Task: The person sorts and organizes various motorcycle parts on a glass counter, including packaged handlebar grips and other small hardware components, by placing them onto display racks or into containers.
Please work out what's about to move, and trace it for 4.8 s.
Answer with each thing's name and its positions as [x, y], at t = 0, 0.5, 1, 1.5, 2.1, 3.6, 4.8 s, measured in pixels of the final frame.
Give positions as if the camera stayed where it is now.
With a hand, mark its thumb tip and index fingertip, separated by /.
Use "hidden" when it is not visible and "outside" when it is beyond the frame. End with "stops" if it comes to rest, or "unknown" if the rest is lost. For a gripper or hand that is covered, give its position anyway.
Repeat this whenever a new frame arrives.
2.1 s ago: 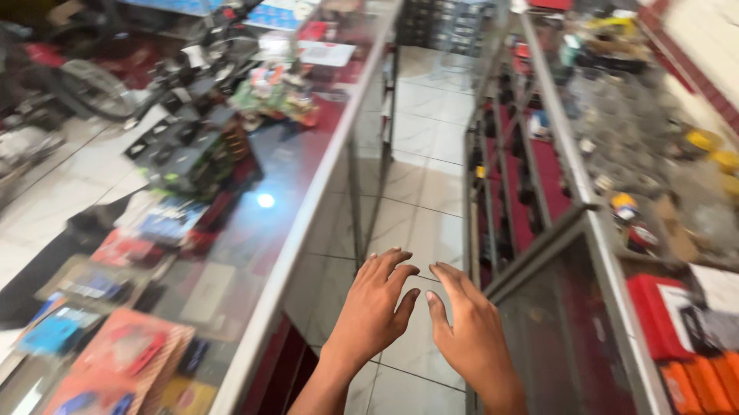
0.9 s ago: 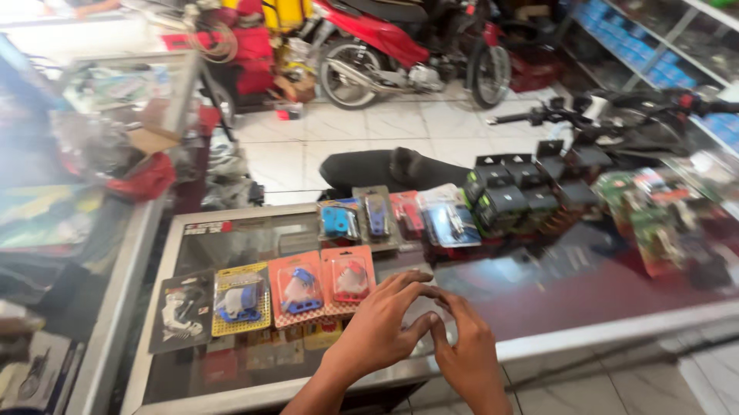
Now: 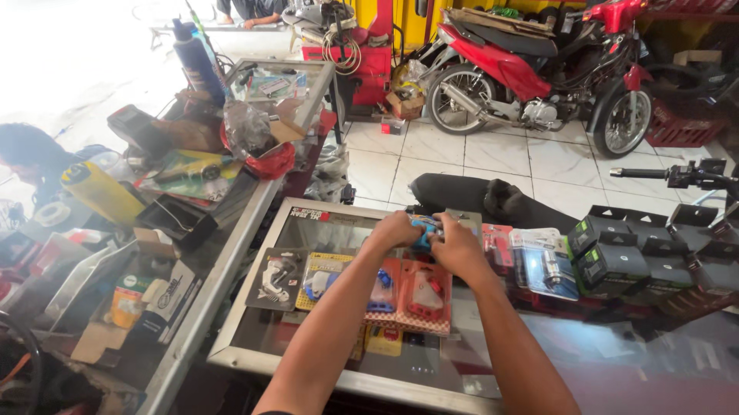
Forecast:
blue part pack with blue-orange header: [424, 232] [427, 231] [423, 234] [420, 227] [458, 218] outside outside
left hand: [425, 230]/[405, 228] [427, 236]/[409, 242] [421, 239]/[406, 244] [416, 229]/[400, 223] [455, 225]/[443, 208] outside unknown
right hand: [431, 233]/[435, 215] [431, 236]/[440, 222] [432, 238]/[441, 221] [432, 233]/[437, 218] [468, 221]/[469, 216] outside unknown

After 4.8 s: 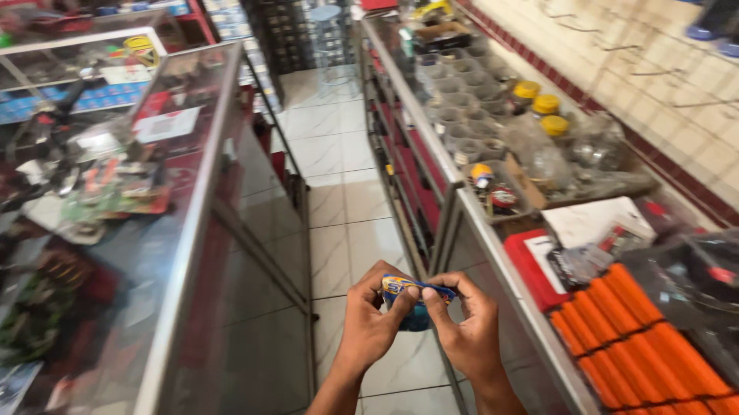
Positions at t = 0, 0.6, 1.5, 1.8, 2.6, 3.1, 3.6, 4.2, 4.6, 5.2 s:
blue part pack with blue-orange header: [416, 301] [579, 331] outside outside outside outside outside outside outside outside
left hand: [414, 289]/[413, 293] [585, 325]/[574, 320] outside outside outside outside outside outside outside outside
right hand: [426, 290]/[429, 287] [585, 335]/[592, 333] outside outside outside outside outside outside outside outside

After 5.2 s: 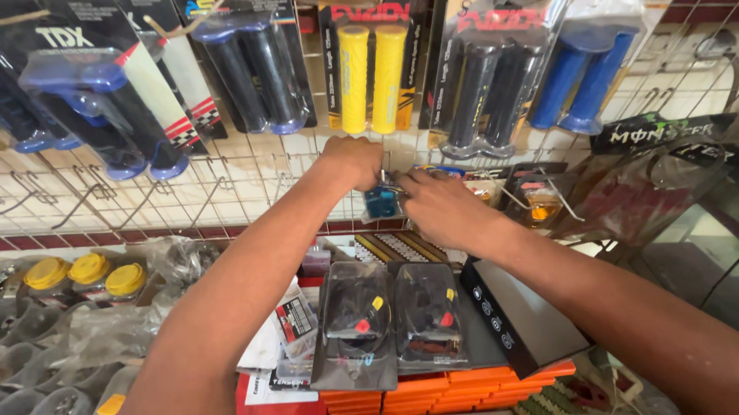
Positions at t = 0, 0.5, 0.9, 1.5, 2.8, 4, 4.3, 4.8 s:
left hand: [368, 180]/[370, 168] [371, 168]/[373, 163] [369, 162]/[371, 161] [366, 172]/[370, 171] [367, 240]/[358, 201] outside outside outside
right hand: [426, 223]/[415, 205] [407, 214]/[399, 192] [407, 219]/[399, 198] [450, 227]/[416, 201] [450, 265]/[401, 220] outside outside unknown

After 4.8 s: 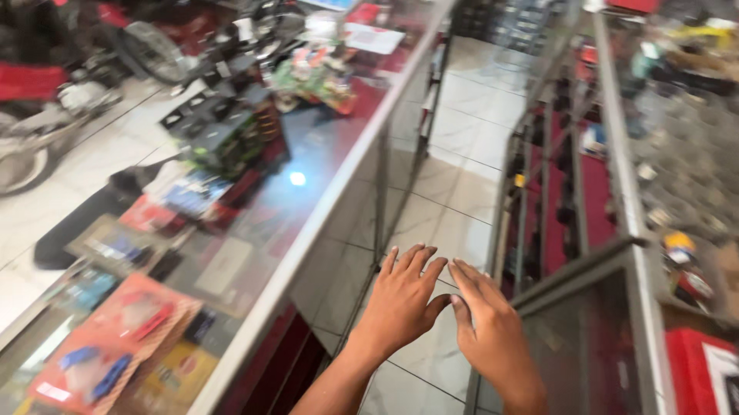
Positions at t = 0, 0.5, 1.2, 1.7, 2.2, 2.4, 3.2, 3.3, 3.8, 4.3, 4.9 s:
blue parts pack with dark striped header: [85, 289] [85, 289] [85, 289] [89, 284] [97, 280] [100, 283] [59, 283] [52, 276] [113, 254] [223, 276] [349, 277]
left hand: [445, 295]/[440, 259] [302, 284]/[284, 251] [155, 322]/[118, 294] [53, 286]/[47, 293] [91, 296]/[92, 306] [92, 291]/[102, 296] [63, 293]/[50, 307] [52, 286]/[24, 303] [100, 283]/[76, 281] [178, 261]/[180, 266] [330, 250]/[331, 252]
right hand: [455, 298]/[454, 261] [301, 280]/[287, 249] [140, 300]/[101, 284] [61, 285]/[45, 278] [81, 295]/[84, 280] [77, 293]/[77, 283] [76, 281]/[59, 276] [72, 273]/[54, 263] [106, 239]/[96, 232] [215, 268]/[207, 261] [352, 261]/[351, 261]

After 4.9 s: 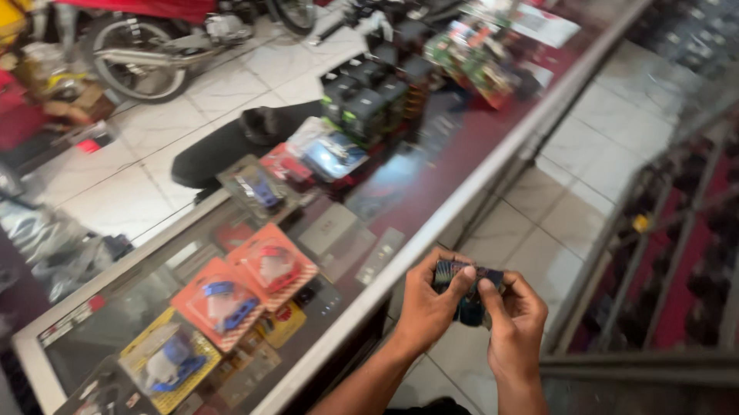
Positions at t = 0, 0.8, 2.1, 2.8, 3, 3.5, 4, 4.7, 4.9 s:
blue parts pack with dark striped header: [468, 293] outside outside hidden hidden hidden hidden hidden hidden
left hand: [472, 267]/[470, 267] outside outside unknown
right hand: [485, 282]/[483, 281] outside outside unknown

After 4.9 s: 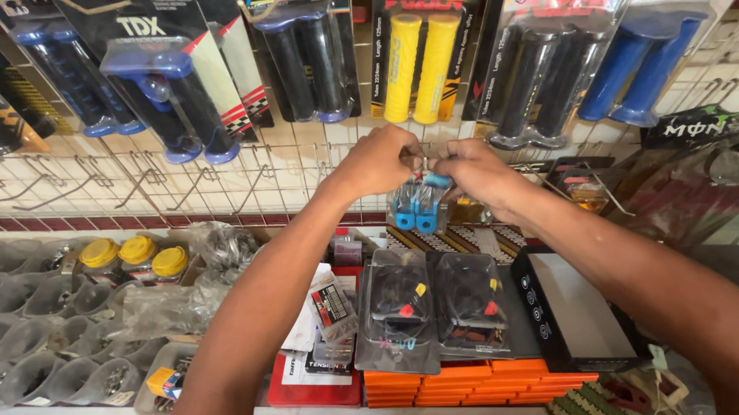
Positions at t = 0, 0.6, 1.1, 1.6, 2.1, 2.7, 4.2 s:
left hand: [415, 162]/[416, 159] [408, 171]/[415, 160] [406, 170]/[414, 162] [403, 182]/[412, 166] [391, 209]/[395, 175] [288, 325]/[269, 282] unknown
right hand: [434, 166]/[429, 170] [443, 188]/[443, 172] [444, 190]/[443, 170] [447, 192]/[437, 161] [461, 231]/[456, 180] [322, 387]/[295, 343] unknown

